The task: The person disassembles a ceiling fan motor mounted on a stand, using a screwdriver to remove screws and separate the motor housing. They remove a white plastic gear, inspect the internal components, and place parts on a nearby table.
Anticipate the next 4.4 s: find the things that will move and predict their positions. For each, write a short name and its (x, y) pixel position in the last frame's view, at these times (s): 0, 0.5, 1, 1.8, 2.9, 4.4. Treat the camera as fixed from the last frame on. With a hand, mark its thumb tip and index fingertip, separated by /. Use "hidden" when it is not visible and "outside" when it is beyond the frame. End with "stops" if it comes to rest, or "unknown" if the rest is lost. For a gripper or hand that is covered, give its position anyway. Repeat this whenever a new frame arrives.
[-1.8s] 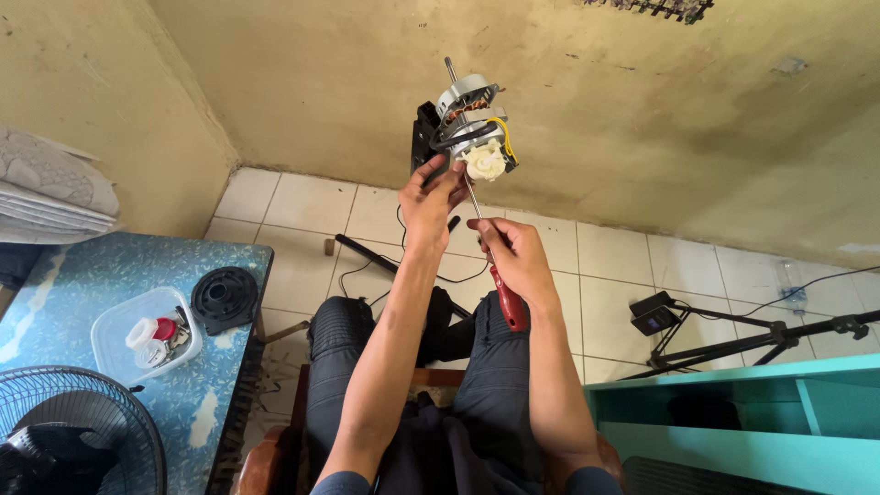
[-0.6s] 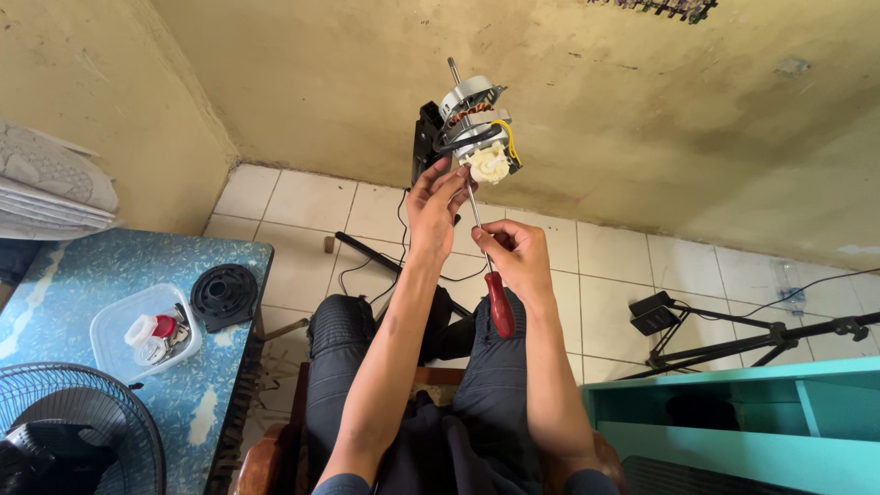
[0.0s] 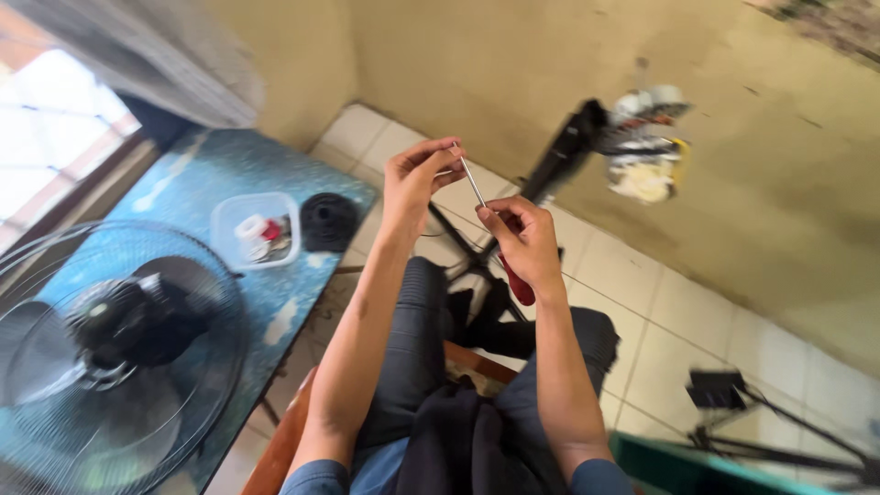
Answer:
red-handled screwdriver: (495, 231) (329, 236) (306, 234) (471, 221) (608, 282) (655, 190)
fan motor with white gearbox on a black stand: (645, 144) (645, 144) (645, 144) (645, 144) (568, 150) (561, 151)
small metal screw: (457, 147) (248, 202) (242, 241) hidden hidden hidden
left hand: (448, 151)/(455, 142) (251, 199)/(250, 197) (240, 243)/(239, 232) (459, 180)/(463, 167) (598, 203)/(559, 147) (611, 124)/(609, 114)
right hand: (479, 209)/(480, 209) (312, 232)/(312, 230) (292, 233)/(292, 231) (469, 208)/(461, 207) (615, 260)/(597, 259) (656, 136)/(664, 141)

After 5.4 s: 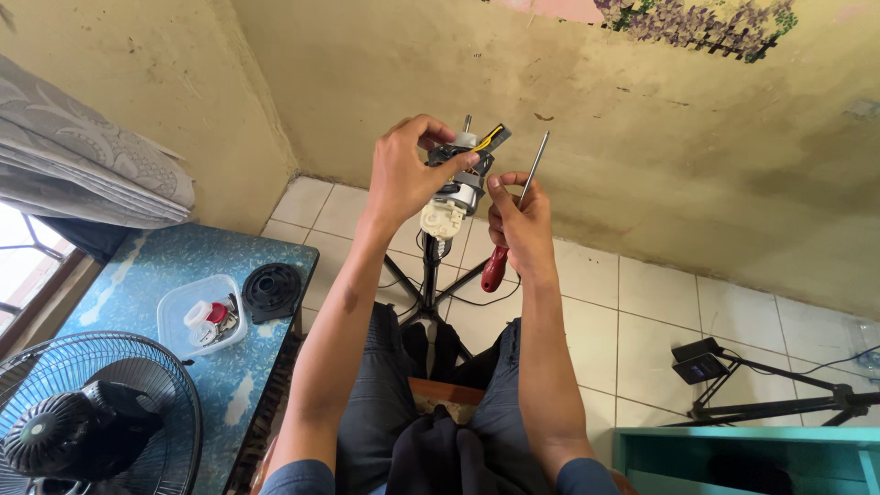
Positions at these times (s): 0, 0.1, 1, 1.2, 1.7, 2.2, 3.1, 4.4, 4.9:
red-handled screwdriver: (516, 214) (515, 217) (494, 290) (490, 288) (461, 298) (427, 266) (414, 258) stops
fan motor with white gearbox on a black stand: (455, 184) (456, 183) (460, 151) stops
left hand: (476, 159)/(447, 140) (475, 160)/(450, 140) (478, 291)/(465, 283) (490, 334)/(463, 292) (457, 339)/(454, 304) (423, 301)/(417, 278) (408, 278)/(407, 266) (416, 284)/(393, 283) (424, 280)/(409, 292)
right hand: (493, 180)/(501, 183) (492, 183)/(501, 185) (491, 242)/(476, 265) (498, 239)/(477, 259) (484, 242)/(470, 233) (447, 222)/(440, 209) (442, 214)/(437, 214) (445, 209)/(441, 209) (445, 205)/(441, 206)

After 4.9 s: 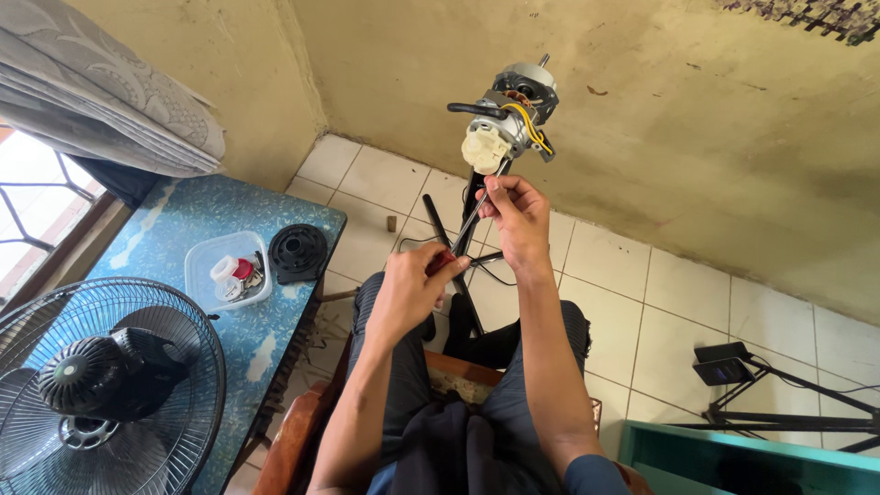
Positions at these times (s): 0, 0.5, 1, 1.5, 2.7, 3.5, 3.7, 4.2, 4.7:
red-handled screwdriver: (461, 237) (467, 243) (467, 243) (473, 247) stops
left hand: (468, 261)/(449, 272) (462, 251)/(475, 266) (465, 251)/(472, 247) (473, 247)/(474, 248) (479, 229)/(486, 240) (485, 226)/(477, 227) (477, 224)/(481, 226) stops
right hand: (493, 182)/(488, 183) (497, 182)/(487, 190) (497, 184)/(488, 193) (488, 193)/(487, 205) (490, 204)/(483, 208) (490, 198)/(490, 204) (519, 187)/(502, 192) (515, 174)/(503, 176) (513, 173)/(503, 176)

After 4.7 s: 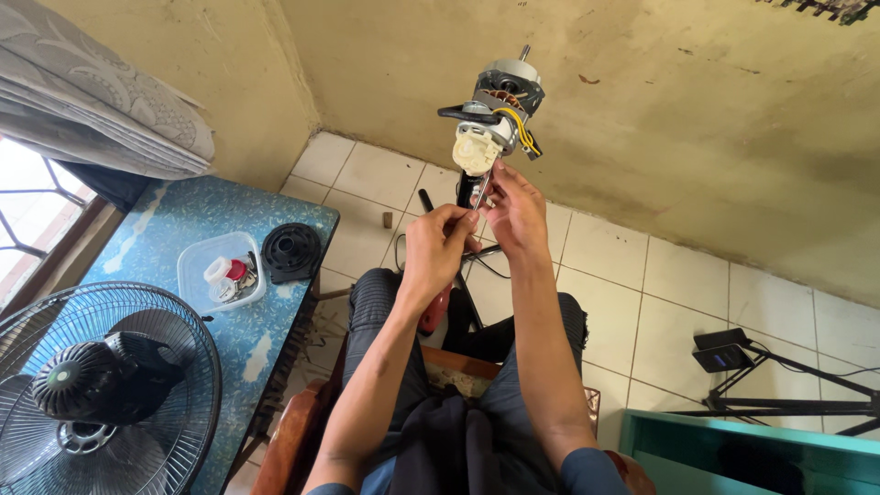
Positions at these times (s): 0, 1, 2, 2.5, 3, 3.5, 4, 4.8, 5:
red-handled screwdriver: (461, 246) (457, 257) (187, 305) (134, 364) (166, 350) (163, 315) (321, 243) (540, 198) (542, 196)
small metal screw: (498, 159) (499, 175) (218, 216) (187, 253) (213, 263) hidden hidden hidden hidden
left hand: (473, 214)/(475, 218) (470, 234)/(479, 239) (205, 240)/(218, 256) (123, 302)/(136, 296) (158, 292)/(170, 288) (140, 269)/(151, 259) (301, 195)/(299, 192) (487, 181)/(451, 142) (496, 183)/(466, 142)
right hand: (502, 165)/(493, 168) (507, 181)/(501, 177) (227, 218)/(226, 216) (191, 254)/(196, 251) (213, 263)/(215, 260) (205, 282)/(207, 291) (326, 249)/(321, 256) (505, 191)/(507, 182) (509, 180)/(507, 168)

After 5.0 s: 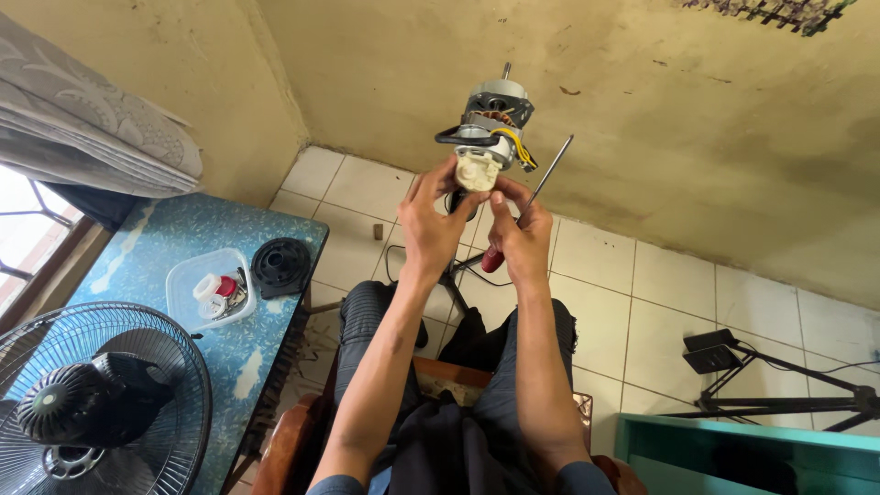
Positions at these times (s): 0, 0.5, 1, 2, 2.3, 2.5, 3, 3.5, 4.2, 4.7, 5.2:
red-handled screwdriver: (525, 208) (525, 202) (549, 195) (560, 196) (552, 203) (549, 208) (529, 210) (534, 209) (539, 212) (552, 203) (543, 214)
fan motor with white gearbox on a black stand: (490, 135) (498, 137) (510, 129) (523, 136) (515, 141) (513, 143) (505, 144) (507, 147) (506, 140) stops
left hand: (482, 196)/(452, 158) (454, 190)/(453, 166) (473, 175)/(477, 154) (500, 183)/(498, 165) (484, 169)/(479, 158) (490, 176)/(488, 159) (471, 178)/(485, 149) (475, 173)/(476, 153) (469, 167)/(477, 150) (493, 185)/(502, 180) (490, 188)/(494, 183)
right hand: (494, 193)/(492, 181) (480, 189)/(504, 174) (517, 181)/(530, 164) (513, 185)/(551, 162) (504, 183)/(535, 168) (503, 189)/(531, 174) (482, 197)/(513, 177) (480, 195)/(512, 188) (494, 195)/(524, 163) (516, 189)/(540, 157) (511, 204)/(537, 172)

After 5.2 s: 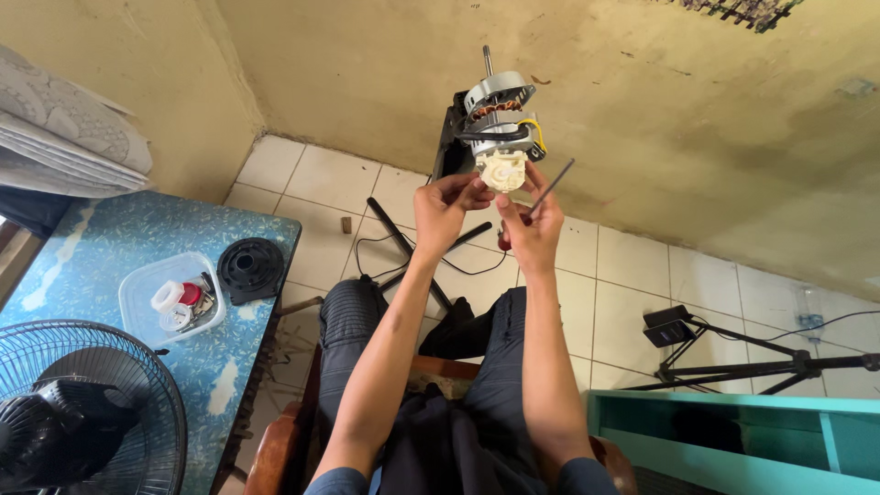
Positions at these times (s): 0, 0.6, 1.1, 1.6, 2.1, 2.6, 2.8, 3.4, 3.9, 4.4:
red-handled screwdriver: (533, 208) (463, 224) (463, 215) stops
left hand: (477, 181)/(481, 175) (475, 201)/(476, 181) (470, 186)/(472, 174) (476, 191)/(475, 184) (476, 191)/(479, 183) (473, 191)/(475, 183) (472, 190)/(474, 182) (479, 189)/(476, 179) (481, 188)/(475, 179) (472, 193)/(472, 184)
right hand: (501, 198)/(526, 165) (465, 224)/(459, 221) (456, 210)/(453, 210) (460, 208)/(458, 202) (468, 208)/(468, 203) (450, 222)/(458, 207) (447, 224)/(454, 213) (435, 224)/(446, 201) (434, 224)/(435, 214) (436, 221)/(446, 210)

